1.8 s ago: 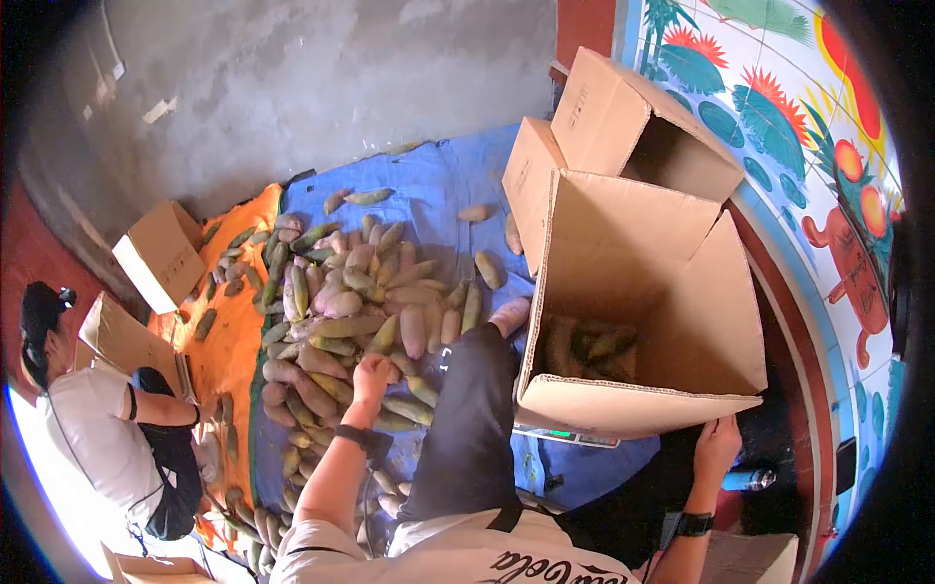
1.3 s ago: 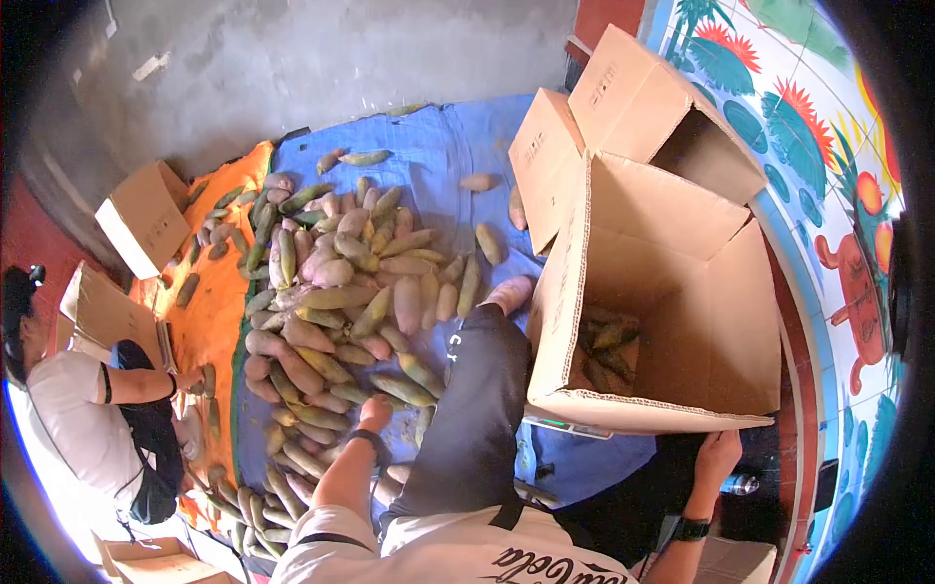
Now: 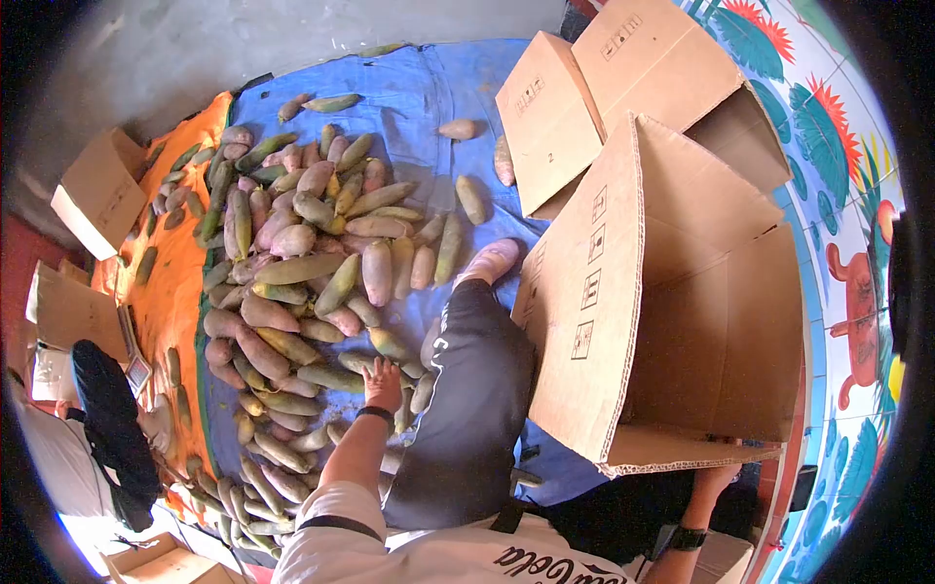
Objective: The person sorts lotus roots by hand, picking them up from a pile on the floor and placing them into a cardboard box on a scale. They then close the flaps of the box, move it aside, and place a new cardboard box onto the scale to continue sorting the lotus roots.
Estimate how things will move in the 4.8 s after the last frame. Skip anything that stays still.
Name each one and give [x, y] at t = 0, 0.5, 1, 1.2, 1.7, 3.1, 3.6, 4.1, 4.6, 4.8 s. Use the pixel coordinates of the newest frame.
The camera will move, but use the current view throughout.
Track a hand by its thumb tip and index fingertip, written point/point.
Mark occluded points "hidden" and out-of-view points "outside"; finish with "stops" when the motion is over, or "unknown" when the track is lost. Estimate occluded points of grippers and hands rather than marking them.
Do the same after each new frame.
olive-green lotus root: [364, 364] [363, 368] [361, 370] [365, 369] [362, 339] hidden hidden hidden hidden hidden
left hand: [393, 382]/[394, 366] [394, 383]/[398, 371] [390, 397]/[390, 380] [380, 378]/[373, 360] [352, 340]/[334, 330] [418, 359]/[411, 335] [350, 384]/[340, 372] [372, 406]/[363, 392] [409, 379]/[404, 353] [414, 380]/[412, 357]

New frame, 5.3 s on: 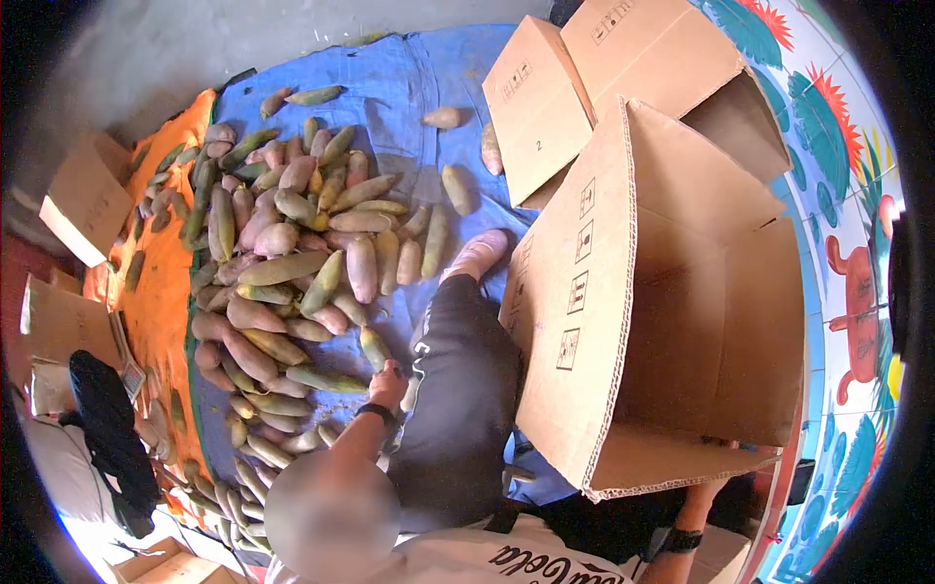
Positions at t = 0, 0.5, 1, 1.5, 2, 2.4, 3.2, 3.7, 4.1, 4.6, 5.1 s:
green lotus root with yellowish tip: [377, 352] [381, 394] [387, 333] [688, 464] hidden hidden hidden hidden hidden hidden hidden
plump pinkish-brown lotus root: [422, 340] [422, 340] [422, 340] [422, 340] [422, 340] [422, 340] [422, 340] [422, 340] [424, 335] [417, 343] [391, 367]
left hand: [405, 376]/[395, 363] [388, 400]/[380, 383] [380, 409]/[371, 373] [587, 474]/[628, 423] [377, 366]/[372, 351] [378, 392]/[378, 384] [418, 398]/[420, 377] [428, 376]/[414, 366] [426, 355]/[410, 341] [424, 361]/[402, 347] [388, 395]/[365, 362]
right hand: [709, 441]/[721, 436] [713, 436]/[718, 429] [718, 438]/[722, 433] [720, 441]/[728, 430] [718, 439]/[723, 431] [718, 437]/[723, 429] [714, 439]/[723, 430] [708, 443]/[725, 430] [694, 474]/[704, 469] [691, 477]/[700, 470] [698, 439]/[710, 430]

